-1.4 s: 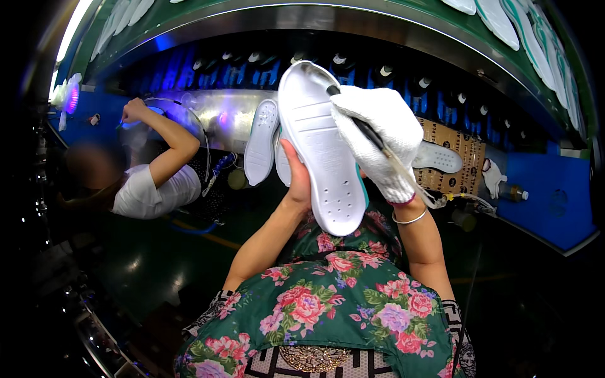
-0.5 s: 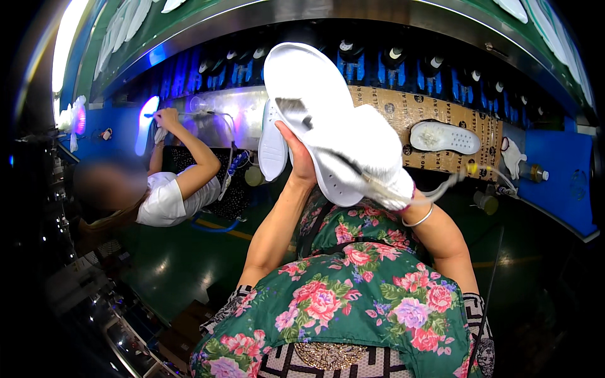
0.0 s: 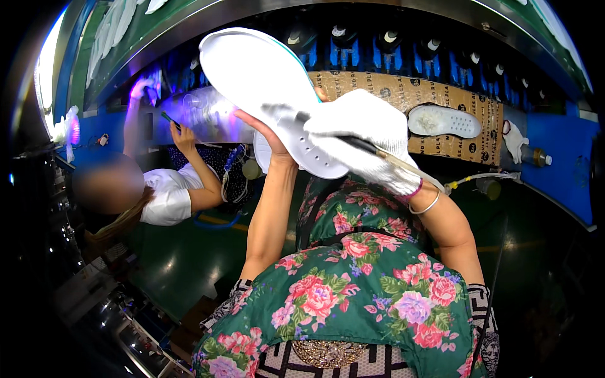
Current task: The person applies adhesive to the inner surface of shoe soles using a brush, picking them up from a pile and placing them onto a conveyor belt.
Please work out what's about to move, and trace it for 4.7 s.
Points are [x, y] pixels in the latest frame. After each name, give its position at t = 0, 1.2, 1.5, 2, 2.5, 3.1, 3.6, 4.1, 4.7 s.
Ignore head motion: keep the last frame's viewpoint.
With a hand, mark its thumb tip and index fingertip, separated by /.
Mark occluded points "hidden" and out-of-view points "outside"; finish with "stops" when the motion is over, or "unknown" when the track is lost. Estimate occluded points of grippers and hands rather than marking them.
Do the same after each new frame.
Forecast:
adhesive brush with hose: [338, 135] [329, 162] [329, 173] [334, 151] [326, 167] [328, 170] [361, 88] [346, 134] [344, 101]
white sole with teal trim: [276, 102] [254, 73] [274, 70] [314, 70] [325, 81] [317, 84] [314, 91] [313, 110] [319, 100]
left hand: [226, 118]/[279, 70] [200, 87]/[280, 53] [208, 59]/[298, 29] [257, 34]/[339, 46] [309, 36]/[333, 52] [325, 40]/[329, 61] [303, 76]/[335, 71] [267, 125]/[310, 96] [292, 126]/[336, 87]
right hand: [319, 147]/[307, 133] [318, 168]/[314, 157] [322, 189]/[315, 174] [323, 165]/[312, 157] [319, 173]/[308, 164] [322, 171]/[310, 161] [352, 94]/[349, 79] [341, 140]/[336, 130] [325, 135]/[320, 89]

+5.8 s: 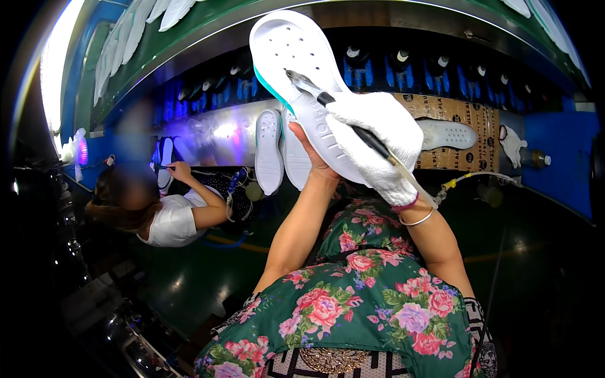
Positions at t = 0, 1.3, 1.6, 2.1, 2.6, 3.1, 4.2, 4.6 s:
adhesive brush with hose: [348, 120] [346, 163] [342, 176] [350, 174] [338, 193] [374, 134] [413, 149] [388, 142]
white sole with teal trim: [314, 102] [293, 101] [292, 93] [328, 89] [341, 87] [323, 99] outside outside
left hand: [282, 126]/[328, 92] [246, 125]/[319, 78] [247, 105]/[328, 88] [253, 85]/[347, 85] [259, 79]/[354, 82] [266, 107]/[332, 96] outside [190, 35]/[183, 30]
right hand: [334, 144]/[329, 121] [334, 181]/[326, 165] [332, 187]/[328, 171] [337, 183]/[332, 172] [328, 193]/[323, 186] [363, 135]/[361, 121] [415, 148]/[414, 140] [390, 141]/[388, 134]

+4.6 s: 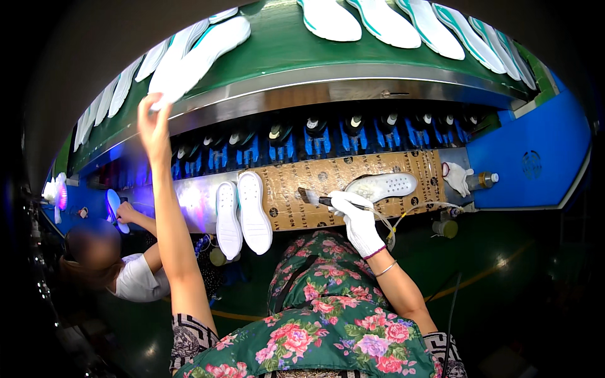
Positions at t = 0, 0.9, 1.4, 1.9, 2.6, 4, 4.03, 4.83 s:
adhesive brush with hose: [336, 202] [289, 209] [293, 185] [286, 188] [291, 219] [283, 252] stops
white sole with teal trim: [200, 59] [289, 228] [278, 216] [278, 212] [258, 205] [228, 184] [229, 181] [268, 182]
left hand: [161, 105]/[155, 99] [245, 227]/[299, 210] [241, 220]/[297, 193] [246, 213]/[290, 187] [221, 210]/[252, 181] [186, 185]/[243, 157] [187, 183]/[244, 156] [247, 146]/[282, 148]
right hand: [338, 201]/[335, 195] [292, 217]/[287, 201] [285, 187]/[278, 174] [284, 195]/[276, 186] [285, 231]/[275, 222] [277, 253]/[266, 248] [276, 256]/[264, 252] [276, 260]/[264, 254]

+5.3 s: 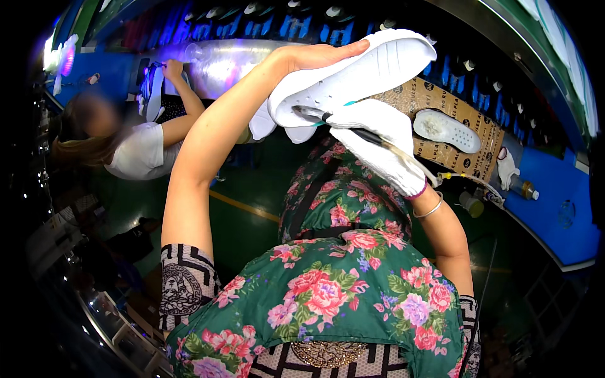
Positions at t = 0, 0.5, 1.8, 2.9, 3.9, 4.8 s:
adhesive brush with hose: [350, 128] [363, 124] [379, 95] [374, 103] [366, 136] [358, 161]
white sole with teal trim: [350, 77] [337, 63] [346, 86] [355, 67] [361, 56] [375, 41]
left hand: [368, 46]/[356, 67] [337, 16]/[359, 41] [303, 100]/[364, 80] [316, 93]/[370, 78] [282, 61]/[378, 43] [278, 30]/[376, 43]
right hand: [338, 132]/[334, 119] [355, 130]/[353, 115] [346, 108]/[364, 73] [359, 111]/[377, 77] [355, 145]/[358, 119] [344, 167]/[344, 156]

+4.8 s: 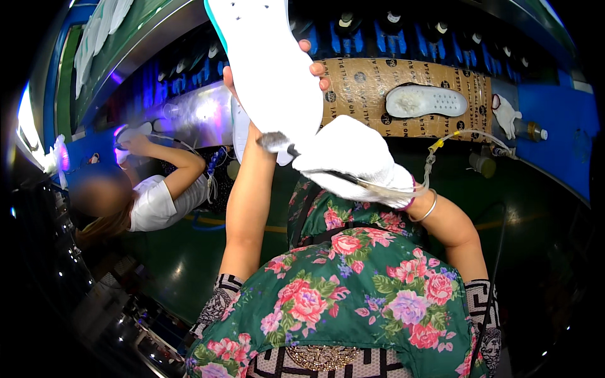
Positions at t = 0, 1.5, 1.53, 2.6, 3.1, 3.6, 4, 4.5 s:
adhesive brush with hose: [319, 164] [313, 161] [314, 157] [400, 113] [390, 112] [361, 103] [363, 84] [304, 106]
white sole with teal trim: [268, 59] [303, 47] [300, 46] outside outside stops
white sole with teal trim: hidden hidden hidden outside outside outside [229, 142] [303, 149]
left hand: [214, 76]/[303, 48] [236, 34]/[326, 37] [237, 35]/[325, 38] outside outside [156, 53]/[152, 50] [149, 118]/[158, 99] [256, 134]/[332, 123]
right hand: [309, 173]/[301, 164] [306, 168]/[300, 155] [311, 160]/[306, 146] [402, 114]/[402, 105] [389, 110]/[388, 102] [362, 100]/[358, 90] [366, 86]/[361, 70] [309, 121]/[302, 98]

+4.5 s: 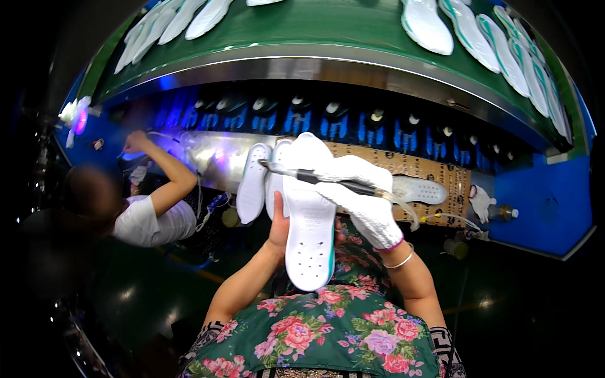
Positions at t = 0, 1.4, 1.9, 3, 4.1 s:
adhesive brush with hose: [323, 180] [305, 178] [296, 217] [304, 218] [299, 226]
white sole with teal trim: [309, 213] [285, 177] [262, 164] [250, 149] [303, 162]
left hand: [268, 189]/[334, 196] [245, 172]/[287, 150] [219, 167]/[269, 138] [207, 143]/[270, 131] [292, 114]/[319, 135]
right hand: [325, 192]/[323, 173] [300, 186]/[294, 174] [288, 224]/[280, 215] [294, 224]/[288, 215] [290, 233]/[285, 225]

